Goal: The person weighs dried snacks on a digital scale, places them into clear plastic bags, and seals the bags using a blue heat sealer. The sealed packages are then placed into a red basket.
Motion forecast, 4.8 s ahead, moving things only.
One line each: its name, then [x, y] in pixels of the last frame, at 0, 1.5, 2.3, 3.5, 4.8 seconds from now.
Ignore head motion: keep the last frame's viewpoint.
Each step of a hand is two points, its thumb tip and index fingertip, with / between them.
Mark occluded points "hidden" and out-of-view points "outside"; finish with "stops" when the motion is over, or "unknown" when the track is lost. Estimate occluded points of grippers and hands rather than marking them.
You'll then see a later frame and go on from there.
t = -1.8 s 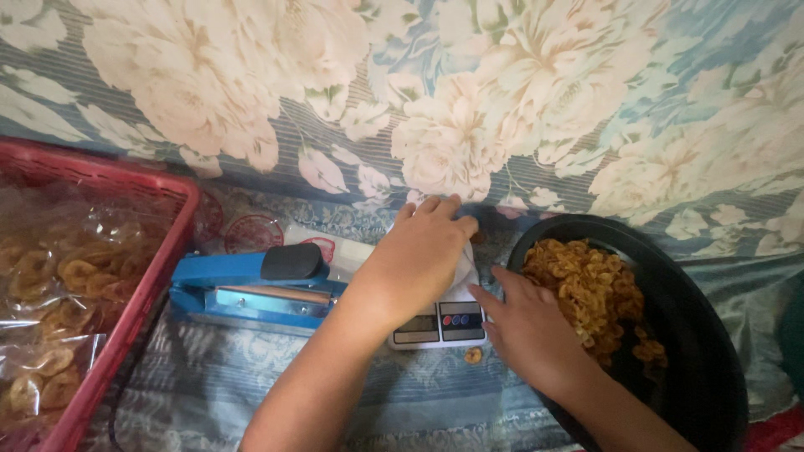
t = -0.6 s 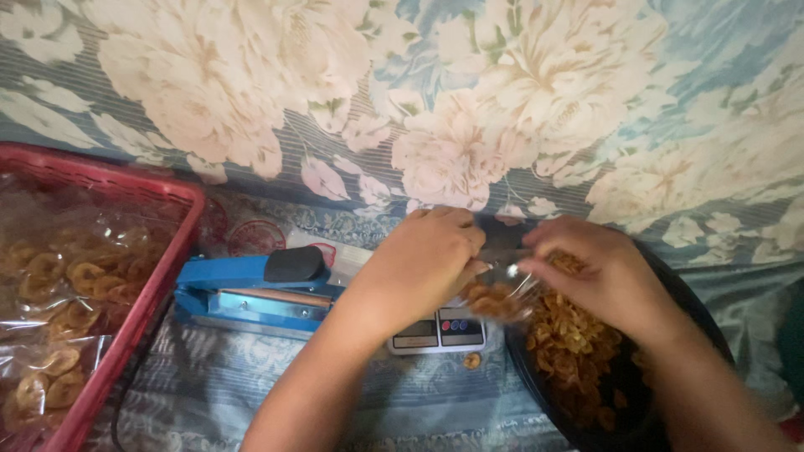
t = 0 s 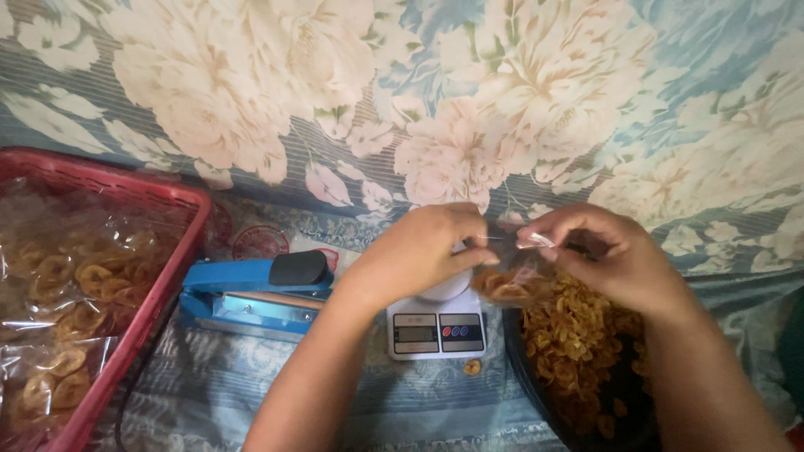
clear plastic bag of dried chips: [513, 274] [502, 188] [516, 214] [478, 192] [439, 229]
left hand: [492, 261]/[477, 248] [468, 188]/[469, 184] [496, 206]/[497, 190] [446, 227]/[441, 205] [426, 268]/[413, 231]
right hand: [542, 256]/[541, 241] [554, 180]/[540, 184] [551, 186]/[538, 185] [518, 150]/[500, 151] [473, 201]/[454, 200]

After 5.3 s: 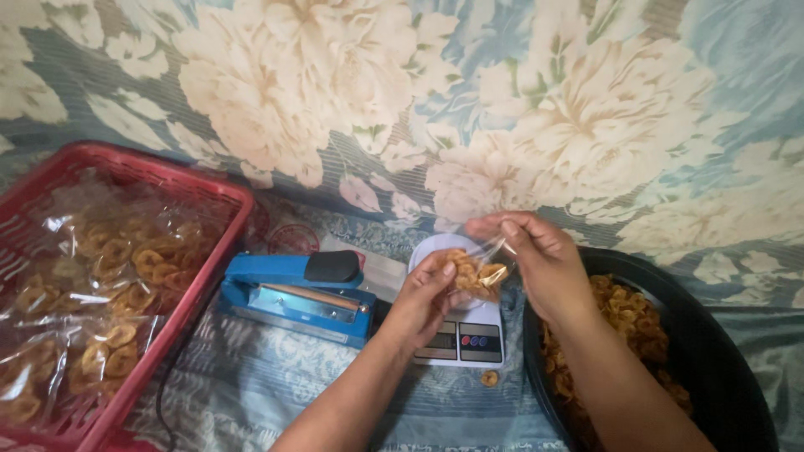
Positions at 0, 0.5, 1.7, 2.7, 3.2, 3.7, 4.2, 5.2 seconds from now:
clear plastic bag of dried chips: [477, 267] [481, 265] [471, 269] [288, 319] [289, 311] [294, 316] [295, 310] [298, 268]
left hand: [453, 267]/[463, 253] [458, 275]/[458, 250] [447, 259]/[435, 264] [288, 332]/[285, 312] [293, 325]/[281, 311] [298, 327]/[280, 305] [301, 327]/[276, 304] [294, 328]/[259, 308]
right hand: [508, 224]/[490, 220] [510, 232]/[500, 226] [510, 242]/[490, 231] [314, 333]/[282, 315] [311, 340]/[290, 285] [311, 337]/[289, 285] [338, 267]/[313, 227] [340, 315]/[320, 282]

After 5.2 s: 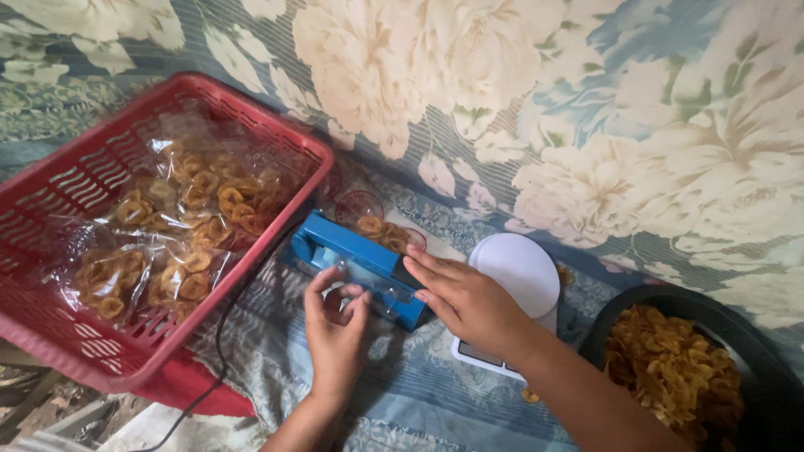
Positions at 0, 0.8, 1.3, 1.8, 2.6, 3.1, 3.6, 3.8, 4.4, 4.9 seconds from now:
left hand: [366, 296]/[336, 268] [361, 298]/[354, 276] [362, 289]/[361, 279] [364, 289]/[363, 283] [367, 286]/[364, 282] [361, 288]/[349, 273] [360, 283]/[364, 302] [361, 285]/[366, 302] [367, 286]/[372, 299] [366, 273]/[374, 285]

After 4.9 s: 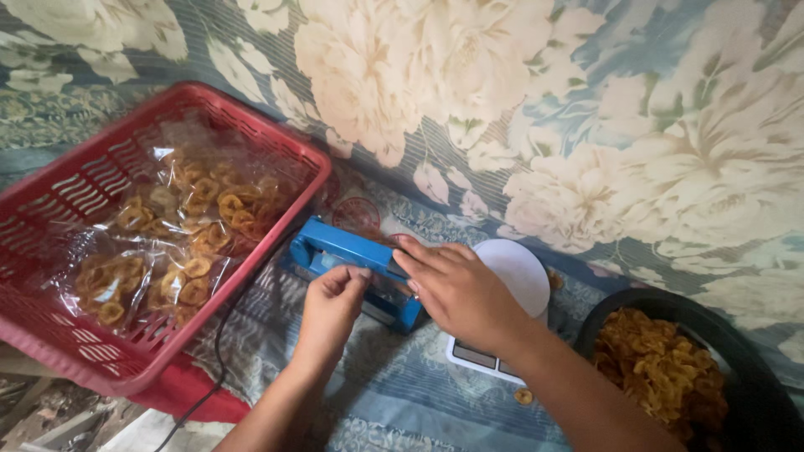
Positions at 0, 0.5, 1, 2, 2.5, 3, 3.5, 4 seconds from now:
clear plastic bag of dried chips: [369, 241] [367, 249] [372, 244] [377, 245] [378, 247] [381, 278] [559, 307] [598, 299]
left hand: [365, 273]/[373, 285] [365, 280]/[373, 293] [366, 277]/[375, 287] [371, 286]/[378, 292] [372, 284]/[379, 291] [372, 275]/[380, 282] [554, 293]/[558, 297] [596, 292]/[596, 257]
right hand: [415, 289]/[398, 255] [410, 281]/[390, 248] [410, 297]/[396, 264] [413, 295]/[401, 265] [414, 297]/[401, 266] [408, 284]/[393, 244] [529, 325]/[531, 275] [597, 295]/[583, 272]

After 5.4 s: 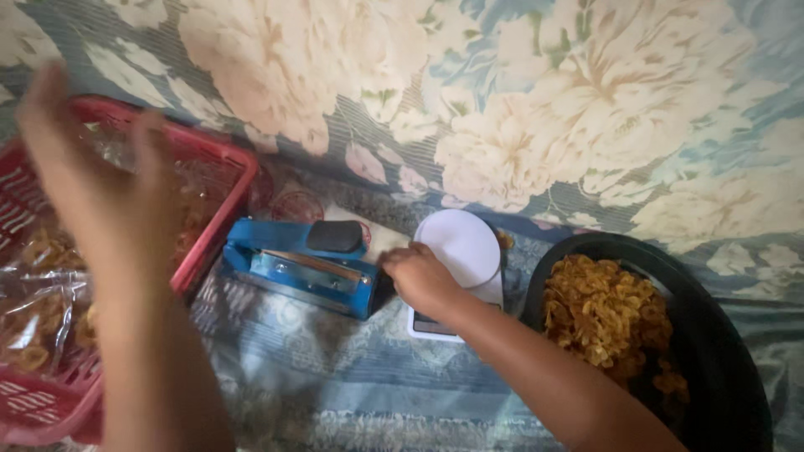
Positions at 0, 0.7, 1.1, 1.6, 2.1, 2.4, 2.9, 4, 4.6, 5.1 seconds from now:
clear plastic bag: [387, 249] [499, 226] [592, 236] [597, 245] [612, 274] [581, 242] [593, 257] [596, 288] [560, 242] [556, 239]
left hand: [143, 144]/[70, 87] [495, 226]/[457, 165] [559, 225]/[562, 233] [570, 234]/[566, 239] [620, 280]/[606, 278] [601, 275]/[579, 272] [587, 248]/[584, 231] [588, 291]/[582, 287] [543, 244]/[569, 224] [537, 250]/[560, 230]
right hand: [395, 284]/[387, 273] [514, 221]/[501, 214] [652, 239]/[646, 235] [645, 244]/[640, 240] [636, 256]/[632, 244] [600, 276]/[605, 258] [620, 262]/[616, 257] [624, 305]/[618, 293] [595, 260]/[595, 231] [617, 363]/[629, 358]

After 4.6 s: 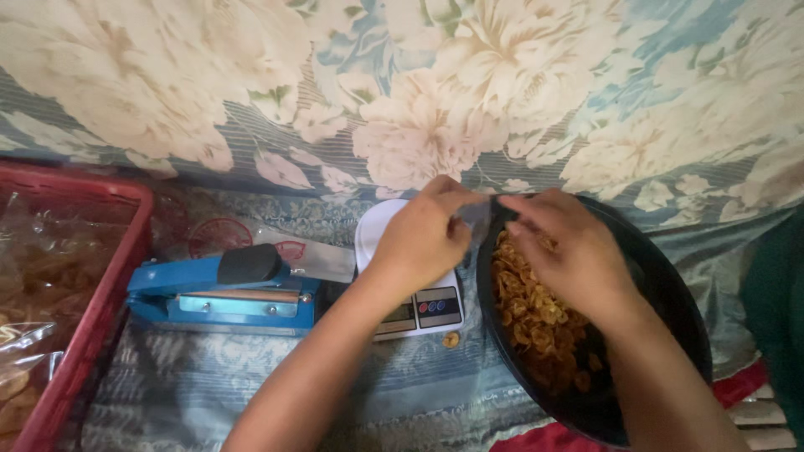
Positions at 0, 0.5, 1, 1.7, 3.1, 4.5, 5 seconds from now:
clear plastic bag: [477, 218] [473, 216] [483, 242] [466, 228] [476, 216] [470, 238] [465, 231]
left hand: [461, 224]/[483, 199] [457, 232]/[476, 206] [465, 254]/[486, 228] [447, 247]/[471, 222] [457, 228]/[466, 209] [440, 250]/[463, 224] [445, 249]/[459, 213]
right hand: [514, 230]/[508, 201] [561, 318]/[571, 310] [515, 252]/[514, 232] [507, 297]/[508, 290] [556, 337]/[545, 323] [542, 307]/[535, 294] [515, 250]/[510, 227]

